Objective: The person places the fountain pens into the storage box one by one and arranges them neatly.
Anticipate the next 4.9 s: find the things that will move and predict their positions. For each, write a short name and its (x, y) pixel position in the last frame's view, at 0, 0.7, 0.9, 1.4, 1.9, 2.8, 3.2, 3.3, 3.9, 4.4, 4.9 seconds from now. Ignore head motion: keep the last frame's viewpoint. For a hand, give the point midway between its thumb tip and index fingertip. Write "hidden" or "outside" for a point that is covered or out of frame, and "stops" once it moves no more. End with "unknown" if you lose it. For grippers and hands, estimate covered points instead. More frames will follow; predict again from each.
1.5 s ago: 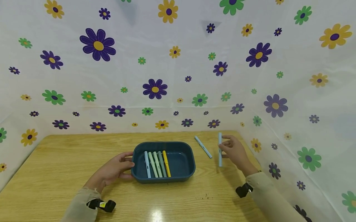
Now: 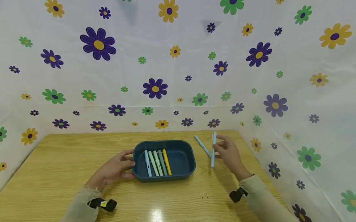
light blue fountain pen: (214, 150) (195, 148) (186, 150) (176, 159) (173, 161) stops
light blue fountain pen: (203, 146) (203, 146) (203, 146) (203, 146) (203, 146) (203, 146) (203, 146) (203, 146) (207, 148) (212, 155) (211, 157)
right hand: (214, 139) (195, 136) (186, 140) (175, 149) (173, 155) (180, 142) (206, 144) (207, 147) (211, 152) (215, 160) (214, 163)

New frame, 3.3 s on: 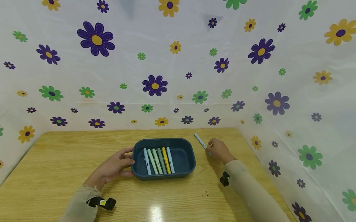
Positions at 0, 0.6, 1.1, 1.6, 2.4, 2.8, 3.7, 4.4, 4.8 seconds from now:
light blue fountain pen: (203, 144) (207, 146) (212, 154) (211, 156) (211, 156) (213, 158) (216, 154) (206, 148) (202, 150)
right hand: (207, 145) (211, 151) (216, 158) (214, 161) (205, 149) (208, 151) (211, 146) (206, 133) (202, 135)

